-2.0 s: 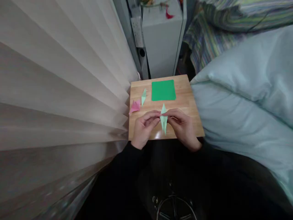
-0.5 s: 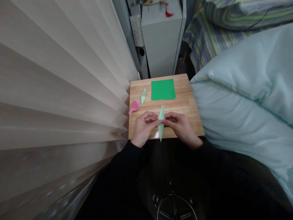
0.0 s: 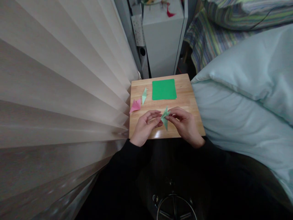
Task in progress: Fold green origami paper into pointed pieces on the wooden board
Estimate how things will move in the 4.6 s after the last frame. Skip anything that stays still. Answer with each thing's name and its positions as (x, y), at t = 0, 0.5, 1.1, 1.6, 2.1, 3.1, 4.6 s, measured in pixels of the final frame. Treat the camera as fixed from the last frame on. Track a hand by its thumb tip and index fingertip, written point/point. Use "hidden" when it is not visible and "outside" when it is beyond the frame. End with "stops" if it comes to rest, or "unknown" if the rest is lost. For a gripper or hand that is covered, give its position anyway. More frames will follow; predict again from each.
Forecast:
light green folded origami piece: (165, 118) (165, 118) (165, 125) (164, 126) (163, 125) (166, 117) (162, 115)
left hand: (164, 118)/(161, 115) (165, 121)/(162, 118) (162, 123)/(166, 123) (169, 122)/(165, 125) (164, 119)/(165, 122) (167, 121)/(164, 114) (166, 121)/(162, 118)
right hand: (165, 117)/(165, 117) (162, 118)/(164, 120) (161, 121)/(164, 122) (162, 121)/(163, 124) (165, 121)/(160, 122) (165, 117)/(165, 120) (162, 119)/(166, 118)

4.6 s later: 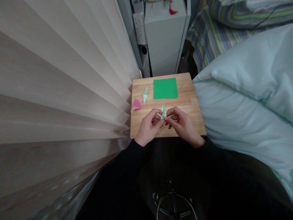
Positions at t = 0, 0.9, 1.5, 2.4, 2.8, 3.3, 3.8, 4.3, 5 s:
light green folded origami piece: (164, 114) (165, 125) (163, 126) (162, 128) (163, 128) (164, 129) (159, 121) (159, 121) (159, 125)
left hand: (168, 120)/(164, 116) (169, 119)/(166, 116) (169, 118)/(165, 122) (170, 118)/(166, 122) (171, 119)/(166, 121) (171, 119)/(167, 122) (164, 119)/(164, 122) (164, 120)/(163, 122) (168, 121)/(166, 124)

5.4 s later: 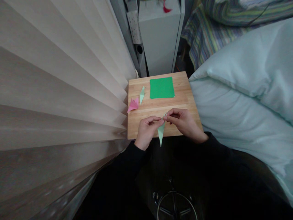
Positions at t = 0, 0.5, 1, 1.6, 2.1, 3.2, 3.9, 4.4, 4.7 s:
light green folded origami piece: (161, 129) (164, 128) (166, 129) (168, 129) (166, 129) (168, 132) (161, 136) stops
left hand: (165, 120)/(163, 122) (164, 120)/(161, 118) (163, 119)/(160, 118) (162, 117)/(158, 117) (161, 118)/(161, 118) (162, 117)/(159, 118) (165, 121)/(162, 124) (166, 123)/(163, 124) (166, 125)/(164, 126)
right hand: (161, 117)/(166, 120) (160, 119)/(165, 116) (160, 119)/(163, 118) (160, 119)/(162, 116) (159, 119)/(166, 117) (160, 119)/(166, 121) (160, 123)/(164, 121) (163, 125)/(165, 122) (162, 126)/(165, 122)

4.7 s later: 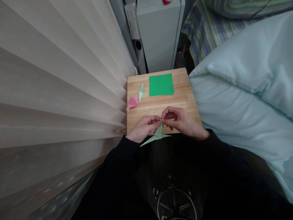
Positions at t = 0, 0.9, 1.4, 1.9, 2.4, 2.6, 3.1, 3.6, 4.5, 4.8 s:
light green folded origami piece: (158, 134) (157, 133) (157, 133) (156, 130) (157, 130) (157, 129) (159, 131) (157, 124) (158, 129) (160, 128)
right hand: (161, 123)/(164, 120) (162, 126)/(163, 124) (162, 123)/(163, 123) (160, 119)/(164, 120) (160, 118)/(164, 119) (160, 119)/(163, 119) (168, 105)/(171, 108) (162, 117)/(165, 117) (165, 111)/(167, 113) (158, 118)/(162, 119)

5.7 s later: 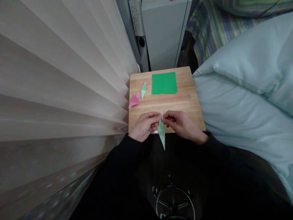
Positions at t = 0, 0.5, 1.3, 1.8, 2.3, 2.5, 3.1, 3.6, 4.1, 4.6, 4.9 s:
light green folded origami piece: (162, 131) (161, 130) (159, 128) (157, 129) (158, 127) (158, 126) (167, 128) (166, 117) (164, 113) (164, 115) (165, 116)
left hand: (167, 116)/(162, 118) (168, 116)/(163, 118) (167, 119)/(161, 122) (167, 120)/(163, 124) (167, 119)/(164, 121) (166, 117)/(164, 119) (178, 117)/(172, 118) (172, 107)/(166, 104) (167, 111)/(165, 110) (165, 114)/(163, 114) (166, 115)/(164, 115)
right hand: (160, 120)/(163, 124) (161, 120)/(164, 124) (162, 117)/(166, 116) (164, 120)/(168, 119) (166, 118)/(168, 121) (167, 117)/(167, 120) (176, 118)/(173, 120) (168, 114)/(168, 114) (167, 109)/(168, 110) (167, 104)/(169, 101) (168, 106)/(170, 104)

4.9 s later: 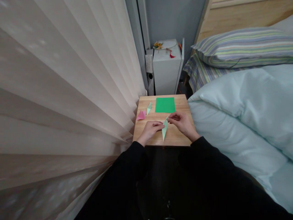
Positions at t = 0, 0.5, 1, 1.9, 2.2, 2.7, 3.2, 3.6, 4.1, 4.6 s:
light green folded origami piece: (165, 128) (166, 128) (164, 126) (165, 122) (164, 121) (163, 119) (165, 119) (164, 122) (163, 123) (157, 111)
left hand: (166, 127)/(165, 128) (167, 128)/(166, 128) (165, 125)/(163, 125) (165, 128)/(163, 120) (167, 125)/(164, 124) (167, 125)/(162, 123) (167, 125)/(162, 124) (163, 122)/(164, 123) (161, 122)/(162, 122) (153, 118)/(154, 118)
right hand: (167, 120)/(169, 119) (168, 118)/(171, 119) (163, 123)/(166, 125) (166, 121)/(167, 123) (165, 124)/(165, 125) (163, 124)/(164, 121) (164, 123)/(166, 124) (163, 125)/(164, 124) (163, 125)/(163, 123) (157, 111)/(158, 112)

